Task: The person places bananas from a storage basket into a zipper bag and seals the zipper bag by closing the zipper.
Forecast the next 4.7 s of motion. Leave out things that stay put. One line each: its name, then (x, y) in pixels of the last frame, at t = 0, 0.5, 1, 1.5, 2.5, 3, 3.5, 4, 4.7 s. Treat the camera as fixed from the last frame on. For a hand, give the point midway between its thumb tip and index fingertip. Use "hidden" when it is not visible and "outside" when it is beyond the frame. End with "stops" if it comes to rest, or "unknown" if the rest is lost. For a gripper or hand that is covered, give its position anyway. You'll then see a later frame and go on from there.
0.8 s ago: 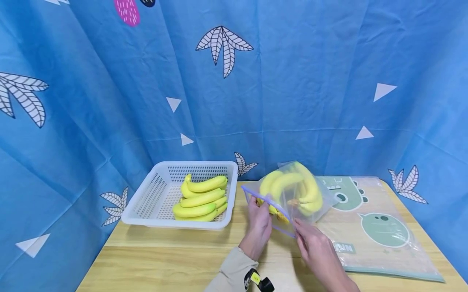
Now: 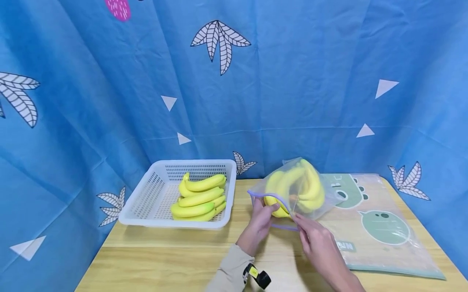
clear bag with purple zipper: (292, 193) (290, 195) (290, 196) (291, 195) (295, 195) (293, 195) (291, 198) (289, 197) (290, 204)
banana bunch with brownish stem: (280, 191) (280, 191) (282, 192) (283, 192) (284, 196) (284, 196) (283, 197) (281, 198) (281, 203)
yellow banana bunch with green tips: (312, 187) (312, 187) (312, 187) (312, 187) (312, 187) (312, 187) (308, 182) (304, 184) (299, 186)
left hand: (269, 196) (267, 201) (274, 204) (271, 204) (300, 236) (299, 237) (286, 230) (281, 226) (262, 217)
right hand: (294, 222) (298, 228) (311, 229) (309, 234) (308, 233) (305, 237) (309, 241) (301, 240) (310, 254)

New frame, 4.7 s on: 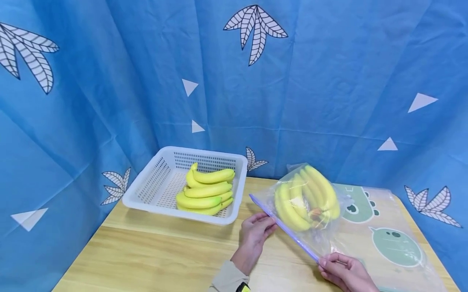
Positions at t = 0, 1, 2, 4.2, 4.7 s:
clear bag with purple zipper: (303, 209) (306, 217) (277, 200) (278, 205) (278, 205)
banana bunch with brownish stem: (293, 208) (297, 217) (271, 206) stops
yellow banana bunch with green tips: (322, 192) (326, 199) (286, 183) stops
green cartoon-print zipper bag: (384, 238) (384, 238) (384, 238) (373, 225) (383, 215)
left hand: (272, 219) (253, 209) (232, 230) (227, 212) (226, 212)
right hand: (319, 264) (328, 279) (316, 227) (394, 259) (417, 222)

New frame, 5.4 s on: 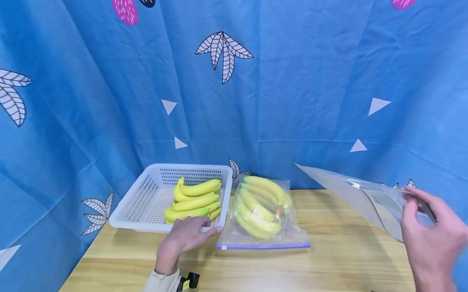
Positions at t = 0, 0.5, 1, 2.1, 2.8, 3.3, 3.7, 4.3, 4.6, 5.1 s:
green cartoon-print zipper bag: (369, 201) (345, 197) (338, 202) (332, 209) (354, 202) (378, 194) (360, 201) (336, 203) (322, 206) (310, 196)
left hand: (213, 233) (216, 228) (217, 229) (216, 227) (216, 227) (216, 227) (225, 225) (308, 227) (300, 216) (280, 203)
right hand: (411, 190) (382, 190) (372, 191) (387, 210) unknown

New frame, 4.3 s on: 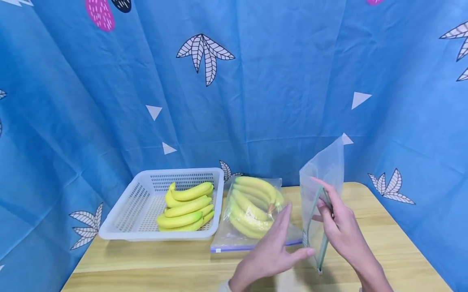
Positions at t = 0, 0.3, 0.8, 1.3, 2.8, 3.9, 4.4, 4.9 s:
green cartoon-print zipper bag: (322, 199) (310, 203) (299, 193) (295, 202) (292, 202) (295, 193) (297, 191) (297, 196)
left hand: (298, 224) (291, 213) (271, 201) (274, 196) (262, 196) (190, 180) (179, 173) (172, 185)
right hand: (313, 190) (300, 197) (302, 203) (303, 198) (297, 167) (292, 159) (292, 159) (293, 163)

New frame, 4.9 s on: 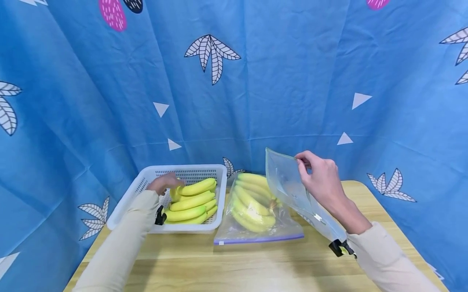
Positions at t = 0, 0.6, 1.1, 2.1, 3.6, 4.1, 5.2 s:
green cartoon-print zipper bag: (298, 191) (299, 192) (298, 194) (295, 201) (306, 216) (314, 218) (298, 207)
banana bunch with yellow stem: (193, 188) (193, 188) (187, 186) (185, 173) (264, 189) (271, 203) (265, 197)
left hand: (177, 181) (174, 185) (173, 175) (157, 166) (243, 185) (256, 192) (246, 195)
right hand: (295, 161) (297, 163) (296, 166) (292, 176) (283, 188) (280, 188) (269, 198)

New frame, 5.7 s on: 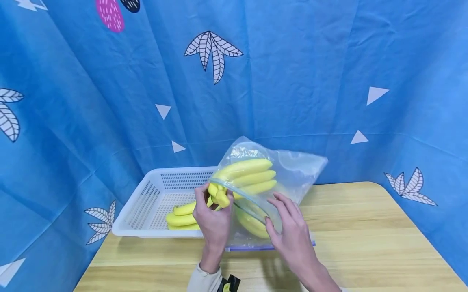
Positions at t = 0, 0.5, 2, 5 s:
green cartoon-print zipper bag: (269, 180) (271, 185) (273, 193) (323, 206)
banana bunch with yellow stem: (243, 178) (254, 190) (273, 192) (325, 188)
left hand: (219, 188) (233, 190) (245, 196) (306, 190)
right hand: (265, 210) (275, 206) (276, 203) (328, 236)

